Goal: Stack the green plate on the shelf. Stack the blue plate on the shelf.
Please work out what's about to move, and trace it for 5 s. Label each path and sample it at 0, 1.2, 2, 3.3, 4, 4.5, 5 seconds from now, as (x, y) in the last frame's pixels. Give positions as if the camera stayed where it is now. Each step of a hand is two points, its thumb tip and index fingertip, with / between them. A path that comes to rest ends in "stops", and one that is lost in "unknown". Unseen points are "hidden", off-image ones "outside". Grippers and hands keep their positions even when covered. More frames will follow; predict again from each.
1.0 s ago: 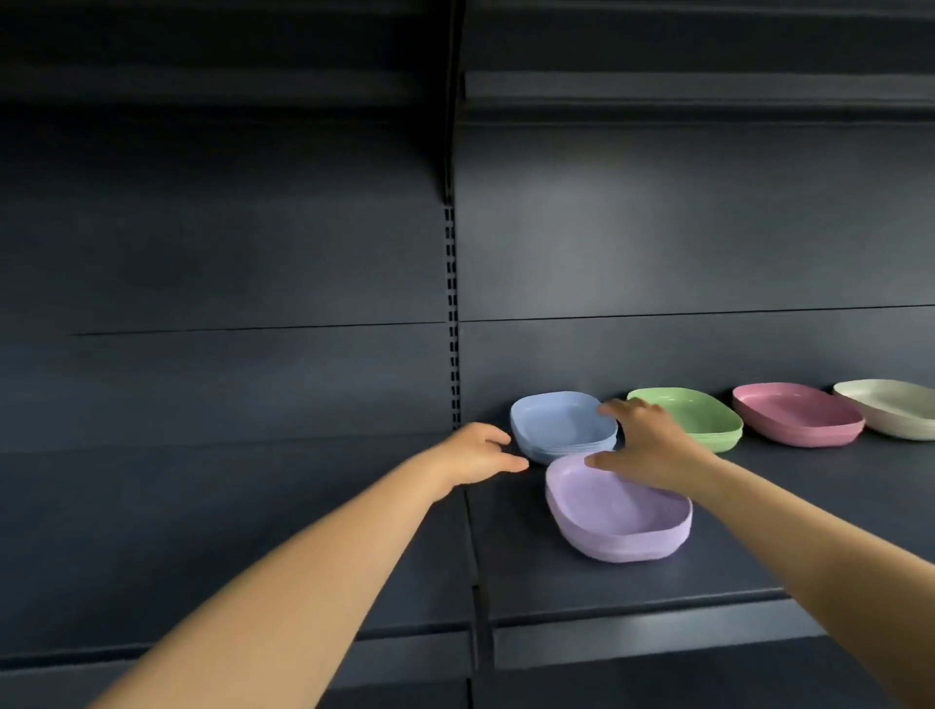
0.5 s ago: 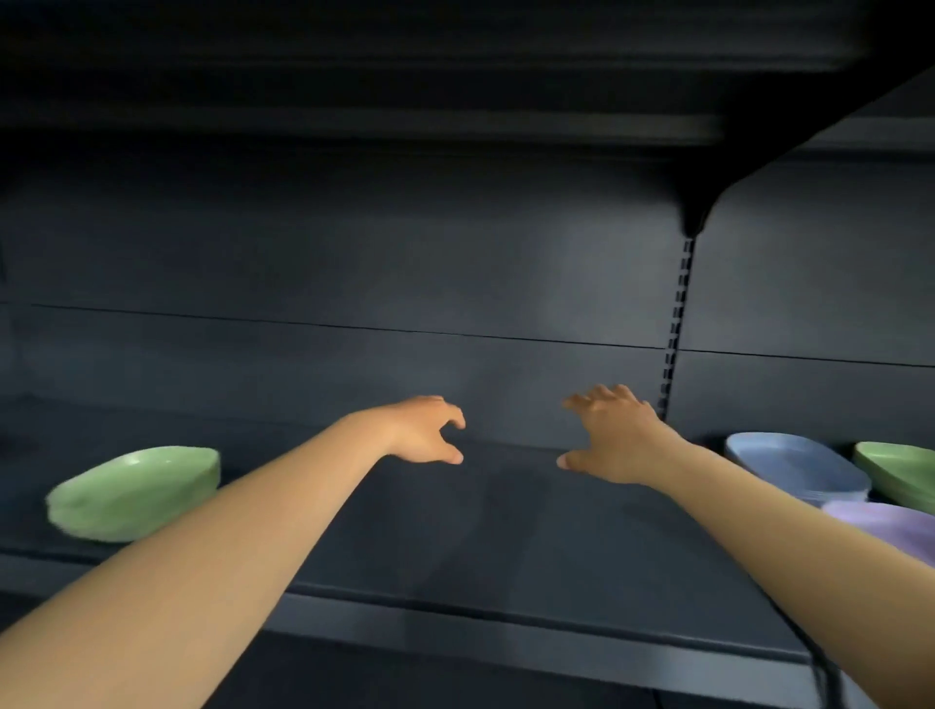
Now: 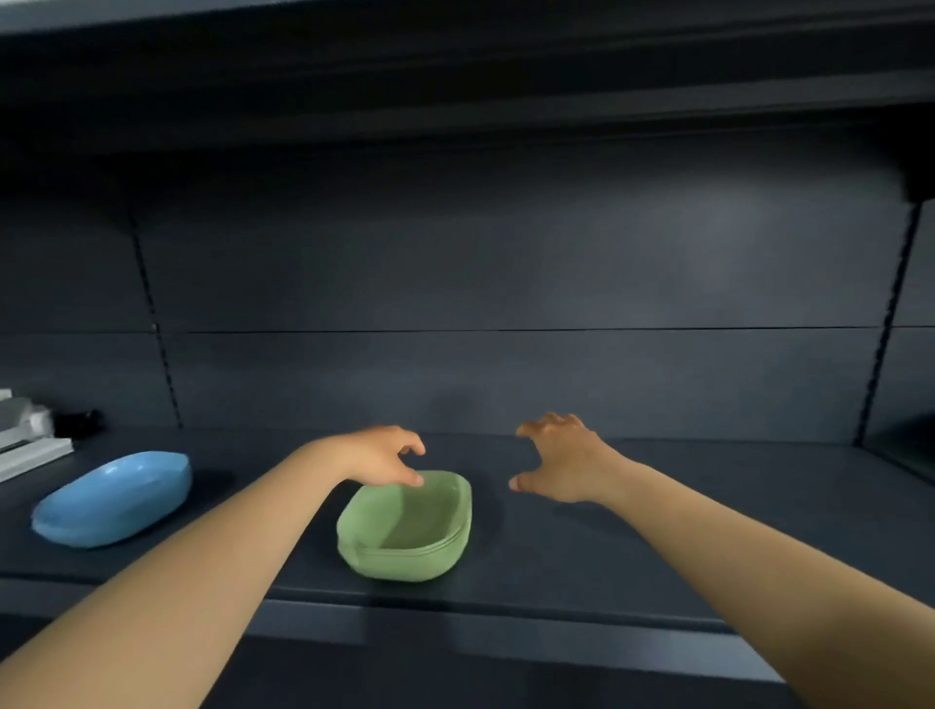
green square plate: (405, 525) (789, 506) outside outside stops
left hand: (424, 478)/(424, 449) (761, 497)/(719, 477) outside outside (931, 510)/(864, 452) (500, 513)/(483, 467) (218, 459)/(221, 429)
right hand: (505, 479)/(515, 424) (807, 515)/(797, 485) outside outside outside (561, 535)/(544, 463) (278, 462)/(290, 415)

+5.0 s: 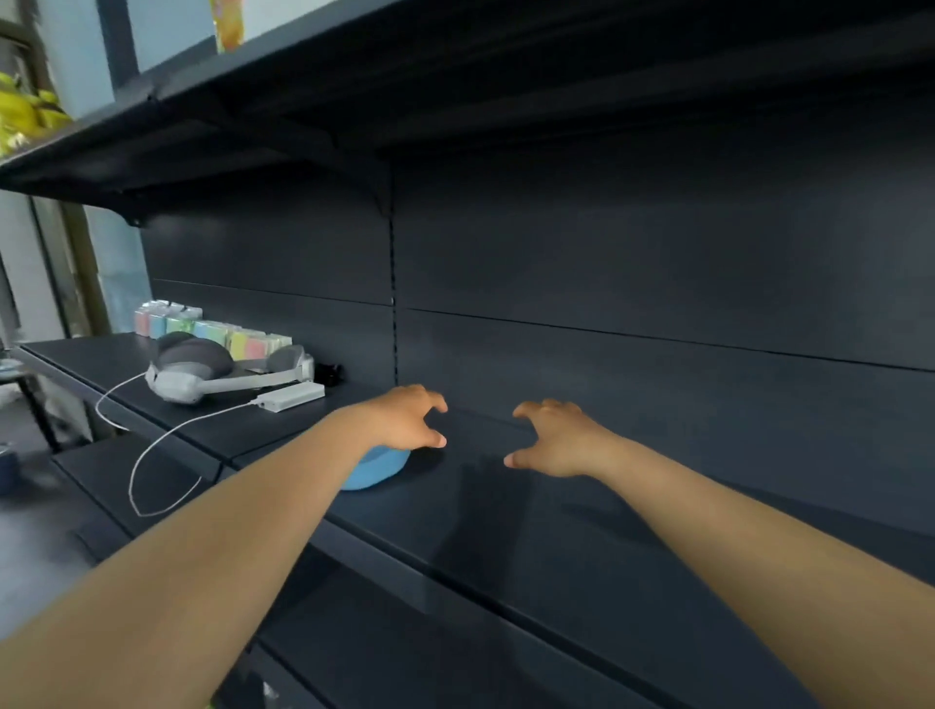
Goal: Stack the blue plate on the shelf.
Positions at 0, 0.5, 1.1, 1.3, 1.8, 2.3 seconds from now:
bright blue square plate: (374, 466) (351, 449) (411, 444) (506, 463) outside hidden
left hand: (445, 439)/(447, 408) (378, 435)/(388, 414) (421, 444)/(425, 437) (515, 459)/(505, 437) outside unknown
right hand: (501, 458)/(513, 409) (393, 433)/(437, 421) (435, 447)/(453, 439) (537, 468)/(559, 458) outside unknown

